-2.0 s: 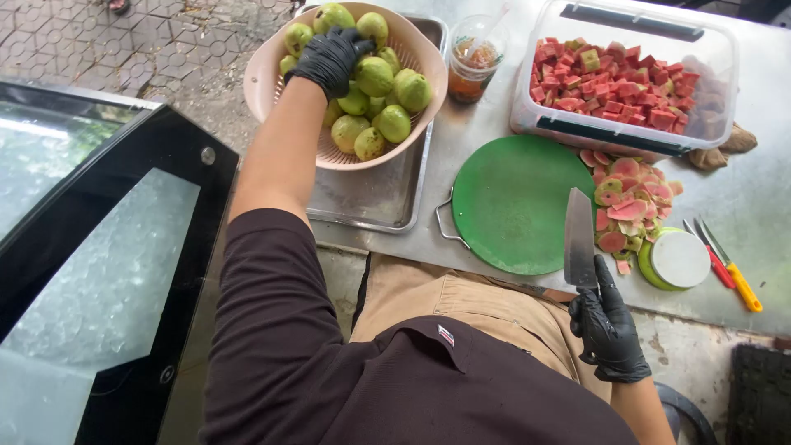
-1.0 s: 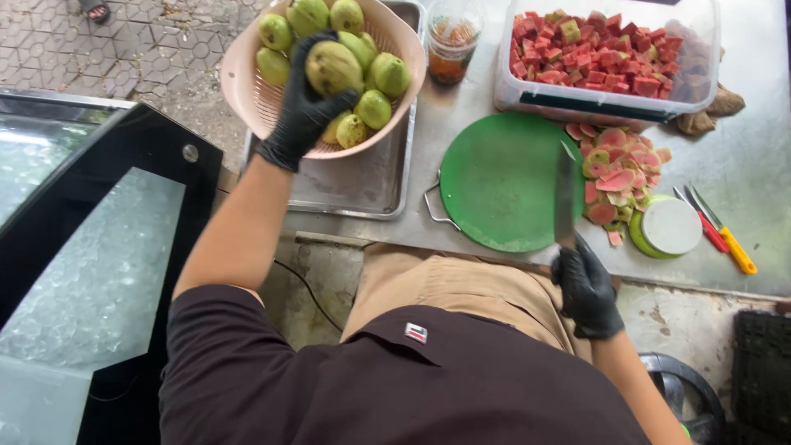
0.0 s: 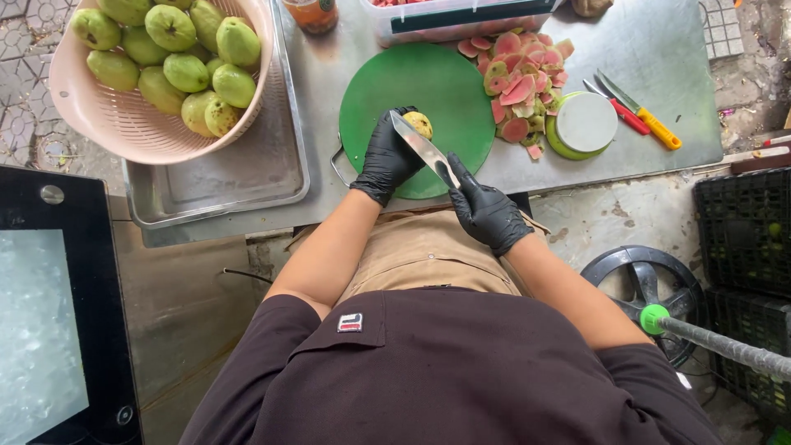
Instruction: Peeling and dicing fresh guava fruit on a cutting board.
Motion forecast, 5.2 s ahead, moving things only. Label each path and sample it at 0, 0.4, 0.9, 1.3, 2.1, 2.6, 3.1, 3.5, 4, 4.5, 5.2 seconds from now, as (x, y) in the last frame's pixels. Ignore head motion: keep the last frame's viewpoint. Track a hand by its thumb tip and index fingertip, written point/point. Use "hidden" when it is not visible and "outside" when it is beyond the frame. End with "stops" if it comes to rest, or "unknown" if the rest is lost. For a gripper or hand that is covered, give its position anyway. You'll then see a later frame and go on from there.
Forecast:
large steel kitchen knife: (421, 146) (443, 95) (471, 64) (419, 142) (451, 140) (422, 122) (425, 111) (494, 47) (456, 63) (421, 124) (457, 71)
yellow-green guava: (415, 127) (434, 137) (423, 127) (425, 126) (447, 110) (452, 118) (444, 130) (452, 150) (424, 112) (439, 110) (439, 124)
left hand: (432, 145)/(427, 134) (444, 161)/(435, 119) (441, 151)/(428, 113) (432, 141)/(432, 109) (443, 140)/(427, 78) (449, 155)/(441, 99) (441, 161)/(435, 100) (446, 174)/(459, 109) (424, 132)/(412, 88) (438, 140)/(419, 87) (444, 145)/(430, 96)
right hand: (453, 193)/(453, 152) (460, 134)/(457, 101) (493, 118)/(501, 87) (456, 193)/(464, 145) (481, 198)/(506, 146) (463, 179)/(481, 118) (473, 181)/(485, 116) (516, 113)/(515, 71) (492, 138)/(508, 84) (467, 179)/(479, 120) (500, 144)/(500, 89)

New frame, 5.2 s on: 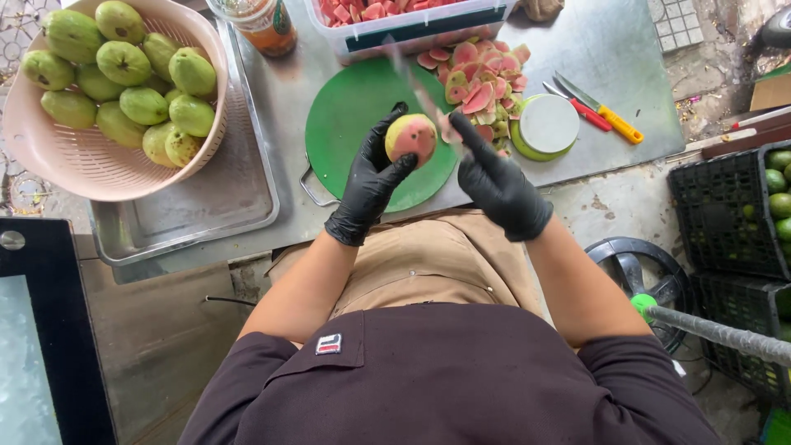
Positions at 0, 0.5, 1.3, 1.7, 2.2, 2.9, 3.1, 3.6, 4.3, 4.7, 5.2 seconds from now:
large steel kitchen knife: (418, 89) (388, 134) (485, 52) (486, 61) (403, 146) (472, 66) (431, 70) (404, 143) (418, 87) (482, 62) (398, 147)
yellow-green guava: (410, 140) (421, 137) (409, 137) (407, 138) (423, 136) (402, 128) (401, 123) (396, 123) (422, 148) (415, 137) (402, 122)
left hand: (417, 160)/(399, 113) (423, 161)/(409, 115) (413, 153)/(402, 114) (411, 153)/(403, 111) (419, 170)/(409, 118) (399, 141)/(393, 109) (406, 136)/(389, 99) (402, 142)/(381, 104) (420, 166)/(418, 120) (414, 155)/(412, 113) (403, 140)/(392, 103)
right hand: (467, 155)/(461, 102) (440, 186)/(437, 132) (503, 95)/(480, 97) (511, 106)/(491, 86) (452, 198)/(450, 144) (480, 110)/(470, 81) (460, 120)/(471, 75) (443, 190)/(448, 139) (448, 142)/(447, 98) (496, 103)/(478, 97) (442, 189)/(436, 142)

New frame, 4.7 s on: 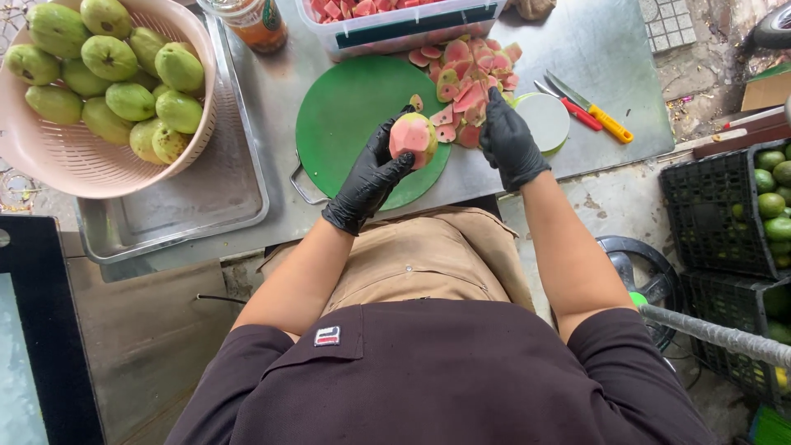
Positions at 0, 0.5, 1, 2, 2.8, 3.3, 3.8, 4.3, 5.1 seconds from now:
large steel kitchen knife: (480, 64) (395, 148) (377, 120) (470, 61) (415, 108) (399, 152) (381, 146) (452, 105) (508, 125)
yellow-green guava: (413, 138) (400, 123) (401, 140) (381, 130) (376, 147) (360, 141) (362, 142) (377, 138) (379, 124)
pile of pink and green guava peels: (472, 84) (472, 84) (472, 84) (472, 84) (472, 84) (472, 84) (472, 84) (472, 84) (514, 66)
left hand: (412, 156)/(409, 114) (401, 141)/(389, 104) (400, 157)/(397, 122) (354, 128)/(402, 116) (382, 157)/(382, 121) (371, 155)/(352, 122) (371, 157)/(354, 122) (383, 153)/(375, 111) (483, 108)/(485, 75)
right hand: (492, 105)/(475, 100) (439, 190)/(434, 143) (427, 169)/(426, 117) (488, 101)/(473, 85) (441, 180)/(443, 147) (426, 193)/(417, 153) (406, 185)/(396, 146) (474, 153)/(462, 115) (529, 177)/(514, 149)

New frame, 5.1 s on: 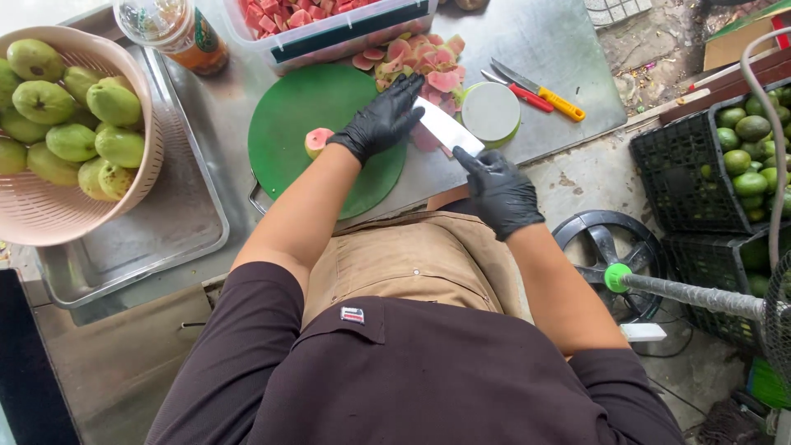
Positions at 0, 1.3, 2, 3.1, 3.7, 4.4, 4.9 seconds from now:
large steel kitchen knife: (446, 127) (311, 211) (299, 200) (374, 92) (324, 172) (315, 183) (326, 163)
yellow-green guava: (319, 142) (329, 182) (330, 203) (307, 167) (294, 169) (301, 175) (300, 173)
pile of pink and green guava peels: (423, 77) (401, 107) stops
left hand: (421, 113)/(419, 78) (346, 190)/(331, 155) (361, 227)/(349, 178) (298, 158)/(315, 138) (313, 174)/(276, 144) (324, 185)/(314, 147) (335, 182)/(291, 146)
right hand: (476, 176)/(456, 150) (378, 243)/(358, 202) (368, 236)/(354, 187) (400, 157)/(400, 121) (371, 213)/(345, 174) (373, 223)/(357, 186) (370, 207)/(348, 168)

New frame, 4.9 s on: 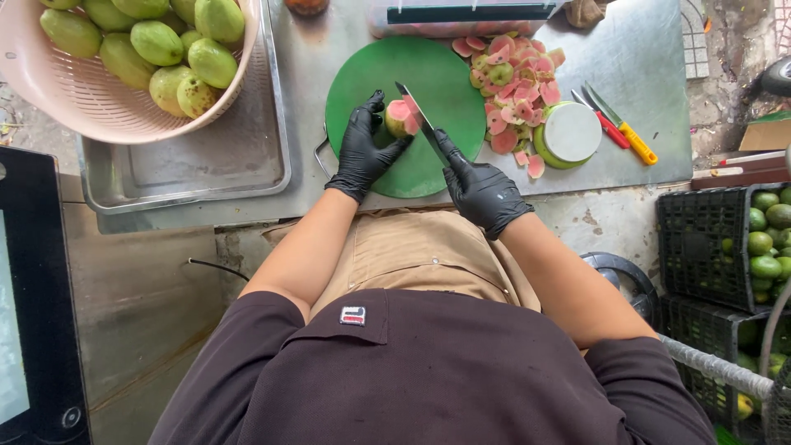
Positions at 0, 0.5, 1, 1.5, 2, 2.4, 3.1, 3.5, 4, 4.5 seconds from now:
large steel kitchen knife: (420, 117) (416, 118) (419, 118) (417, 122) (414, 132) (421, 119) (436, 91) (436, 89) (401, 136) (397, 135)
yellow-green guava: (402, 117) (400, 115) (394, 117) (391, 118) (394, 121) (373, 119) (376, 127) stops
thick pink guava slice: hidden hidden hidden hidden hidden (412, 97) (415, 75) stops
left hand: (412, 141)/(382, 92) (405, 136)/(388, 109) (405, 133)/(387, 106) (401, 133)/(387, 113) (407, 135)/(389, 112) (400, 127)/(374, 91) (410, 105)/(396, 74) (393, 95)/(379, 68) (387, 148)/(369, 123) (387, 148)/(369, 124)
right hand: (446, 174)/(440, 129) (451, 173)/(438, 129) (444, 159)/(435, 119) (451, 169)/(436, 125) (443, 176)/(428, 135) (445, 153)/(438, 121) (472, 116)/(467, 118) (474, 123)/(462, 121) (434, 181)/(420, 141) (431, 180)/(411, 138)

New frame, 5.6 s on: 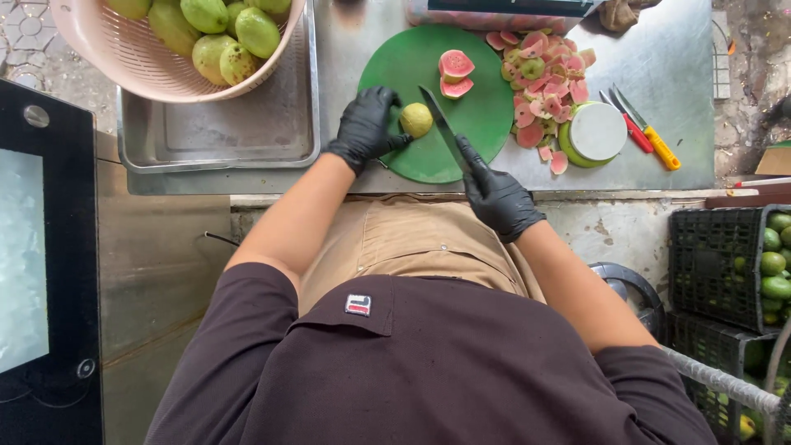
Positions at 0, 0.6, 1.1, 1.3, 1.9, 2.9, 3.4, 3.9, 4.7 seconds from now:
large steel kitchen knife: (441, 125) (442, 132) (431, 122) (433, 123) (427, 128) (484, 89) outside (535, 69) (432, 133)
yellow-green guava: (415, 120) (425, 118) (421, 118) (421, 118) (422, 116) (487, 37) hidden hidden hidden
thick pink guava slice: (455, 64) (455, 64) (455, 64) (455, 64) (455, 64) (455, 64) (465, 70) (445, 69) (414, 122)
left hand: (404, 136)/(390, 103) (422, 144)/(409, 100) (417, 140)/(407, 117) (413, 142)/(401, 116) (409, 132)/(398, 117) (457, 61)/(470, 18) (476, 94)/(454, 45) (451, 96)/(441, 63) (412, 146)/(396, 113)
right hand: (465, 180)/(461, 136) (466, 179)/(455, 135) (461, 164)/(447, 125) (464, 169)/(450, 124) (456, 164)/(439, 122) (503, 113)/(498, 78) (590, 57)/(600, 12) (536, 140)/(537, 109) (462, 178)/(451, 137)

